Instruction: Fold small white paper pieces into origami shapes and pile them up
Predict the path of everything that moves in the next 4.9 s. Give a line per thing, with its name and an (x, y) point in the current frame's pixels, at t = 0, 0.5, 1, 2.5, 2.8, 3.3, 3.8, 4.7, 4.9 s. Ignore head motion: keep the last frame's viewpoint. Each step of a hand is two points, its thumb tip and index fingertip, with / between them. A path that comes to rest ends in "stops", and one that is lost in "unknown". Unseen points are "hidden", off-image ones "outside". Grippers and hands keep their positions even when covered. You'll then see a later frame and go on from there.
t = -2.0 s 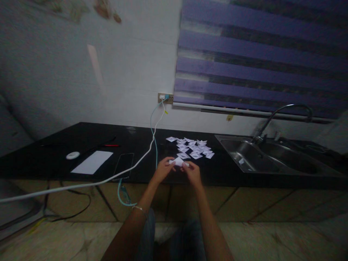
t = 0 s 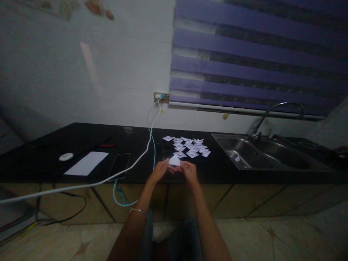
left hand: (170, 159)/(175, 170) (170, 159)/(171, 164) (170, 162)/(171, 164) (165, 157)/(166, 157) (171, 164)/(172, 166) (175, 166)/(173, 173) (174, 165)/(172, 171) (174, 165)/(170, 172) (174, 164)/(171, 170)

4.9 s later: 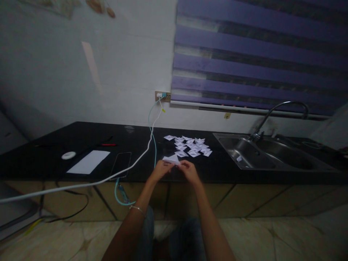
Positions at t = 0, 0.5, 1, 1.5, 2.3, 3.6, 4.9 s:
left hand: (175, 164)/(173, 169) (171, 158)/(170, 165) (166, 156)/(169, 159) (164, 158)/(166, 160) (167, 159)/(169, 159) (169, 158)/(171, 160) (170, 161)/(171, 167)
right hand: (179, 166)/(178, 166) (177, 166)/(176, 167) (178, 165)/(177, 165) (179, 166)/(176, 164) (180, 163)/(179, 161) (182, 162)/(181, 162) (186, 162)/(184, 163)

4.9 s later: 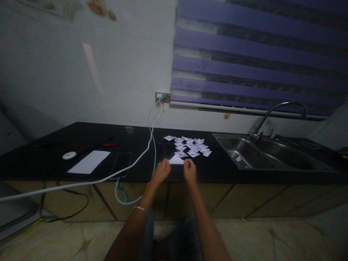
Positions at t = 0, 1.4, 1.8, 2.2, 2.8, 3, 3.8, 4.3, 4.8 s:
folded white paper piece: (176, 160) (173, 172) (176, 170) (175, 169) (175, 166) (177, 164) (176, 167) stops
left hand: (169, 161)/(170, 167) (176, 169)/(179, 169) (176, 170)/(178, 165) (175, 170)/(177, 163) (174, 166)/(175, 159) (173, 161)/(176, 159) (176, 169)/(177, 172) (175, 166)/(175, 175) (178, 173)/(178, 175)
right hand: (186, 162)/(184, 163) (177, 166)/(180, 164) (178, 167)/(179, 160) (179, 167)/(179, 160) (179, 167)/(177, 162) (182, 165)/(179, 161) (177, 166)/(177, 163) stops

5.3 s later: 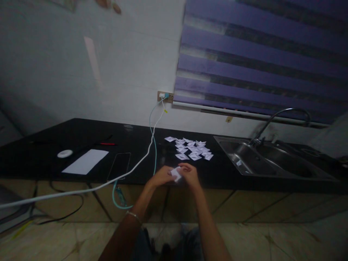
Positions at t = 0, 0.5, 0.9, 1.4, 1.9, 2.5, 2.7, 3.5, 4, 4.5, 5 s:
left hand: (178, 177)/(178, 179) (173, 164)/(176, 174) (173, 164)/(174, 163) (173, 169)/(174, 168) (174, 167)/(175, 167) (174, 167)/(175, 166) (175, 169)/(176, 169) (174, 168)/(173, 166) (178, 171)/(178, 174) (176, 169)/(175, 176) (171, 164)/(173, 166)

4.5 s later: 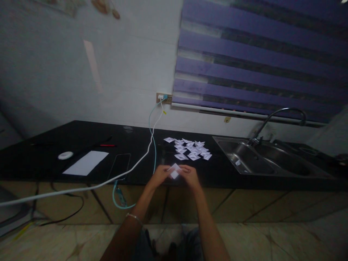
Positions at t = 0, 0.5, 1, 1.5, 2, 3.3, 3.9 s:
left hand: (175, 168)/(174, 176) (170, 163)/(172, 166) (172, 167)/(174, 166) (171, 168)/(173, 167) (175, 171)/(176, 167) (176, 169)/(175, 176) (175, 170)/(174, 178)

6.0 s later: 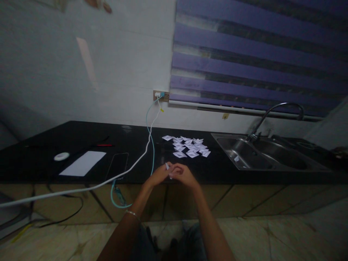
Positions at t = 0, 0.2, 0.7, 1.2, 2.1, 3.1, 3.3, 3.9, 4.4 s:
left hand: (173, 166)/(174, 170) (174, 169)/(174, 169) (172, 169)/(175, 163) (175, 165)/(176, 172) (175, 172)/(172, 179) (174, 169)/(172, 176) unknown
right hand: (171, 176)/(171, 170) (174, 173)/(173, 168) (174, 169)/(172, 165) (177, 167)/(175, 166) (174, 169)/(172, 169) (175, 168)/(175, 166) (176, 168)/(176, 168) (176, 165)/(175, 167) (176, 164)/(175, 165)

